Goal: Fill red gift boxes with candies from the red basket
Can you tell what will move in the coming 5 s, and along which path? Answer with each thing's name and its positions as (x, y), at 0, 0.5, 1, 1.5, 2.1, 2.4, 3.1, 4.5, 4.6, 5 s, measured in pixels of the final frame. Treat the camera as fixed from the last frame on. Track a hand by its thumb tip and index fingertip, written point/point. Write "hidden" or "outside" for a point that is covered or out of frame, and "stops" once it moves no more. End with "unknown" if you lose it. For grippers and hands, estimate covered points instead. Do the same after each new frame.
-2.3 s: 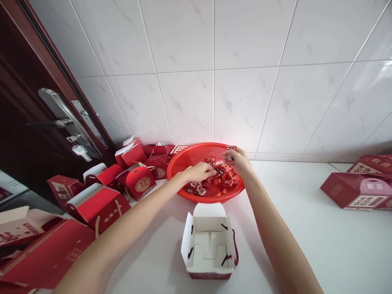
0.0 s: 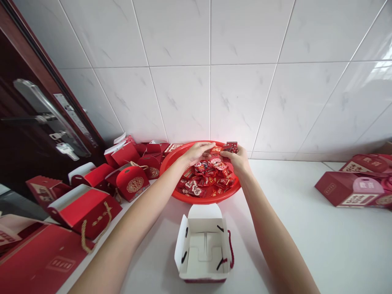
left hand: (218, 145)/(213, 149) (217, 155)/(218, 151) (212, 182)/(216, 181) (215, 174)/(210, 172) (220, 149)/(214, 151) (220, 150)/(217, 152) (218, 150)/(215, 151) (218, 144)/(214, 147) (220, 146)/(217, 147) (223, 148)/(218, 151)
right hand: (219, 152)/(225, 149) (221, 152)/(226, 149) (220, 148)/(229, 148) (222, 143)/(228, 148) (220, 144)/(221, 146) (219, 144)/(221, 148) (216, 150)/(220, 149) (222, 146)/(225, 148) (218, 151)/(220, 149) (215, 152)/(218, 150)

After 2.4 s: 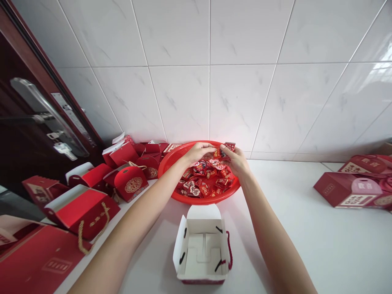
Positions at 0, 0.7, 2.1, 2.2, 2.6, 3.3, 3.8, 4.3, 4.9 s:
left hand: (219, 151)/(216, 152) (217, 150)/(214, 151) (217, 145)/(213, 147) (219, 146)/(217, 148) (222, 148)/(217, 152) (216, 184)/(220, 185) (213, 174)/(215, 172) (200, 166)/(198, 163) (212, 159)/(207, 157)
right hand: (218, 144)/(220, 148) (215, 151)/(219, 149) (221, 147)/(224, 149) (217, 151)/(219, 149) (214, 153)/(217, 150) (223, 149)/(229, 149) (220, 151)/(226, 149) stops

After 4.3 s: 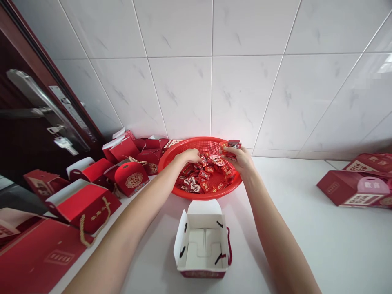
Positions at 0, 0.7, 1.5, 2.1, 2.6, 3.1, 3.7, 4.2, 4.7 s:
left hand: (201, 162)/(199, 159) (213, 156)/(208, 154) (196, 151)/(198, 143) (201, 178)/(205, 175) (192, 197)/(197, 187) (210, 175)/(214, 168) (216, 192)/(224, 194) (208, 168)/(213, 168) unknown

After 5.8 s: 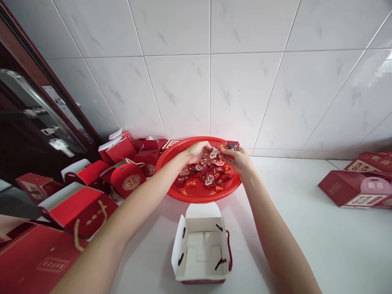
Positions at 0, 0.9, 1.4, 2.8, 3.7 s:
left hand: (215, 149)/(213, 153) (205, 159)/(211, 157) (204, 166)/(219, 158) unknown
right hand: (218, 149)/(225, 147) (218, 148)/(225, 147) (219, 147)/(225, 146) (218, 148)/(226, 146) (213, 156)/(217, 149)

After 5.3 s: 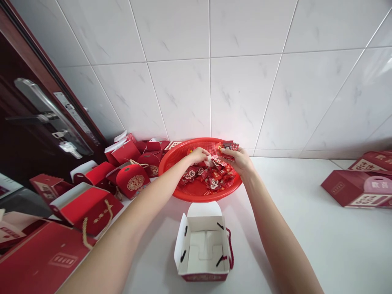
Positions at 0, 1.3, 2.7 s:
left hand: (208, 161)/(210, 161) (195, 153)/(199, 154) (203, 148)/(202, 145)

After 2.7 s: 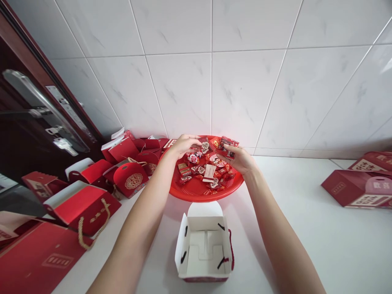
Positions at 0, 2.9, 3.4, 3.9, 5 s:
red gift box with white interior: (205, 247) (209, 255) (210, 257) (188, 269) (192, 269)
handful of red wrapped candies: (228, 146) (204, 259) (205, 259) (191, 280) (188, 271)
right hand: (222, 145)/(224, 142) (222, 246)/(211, 249) (214, 240)/(205, 248) (200, 254)/(195, 268) (210, 255)/(197, 260)

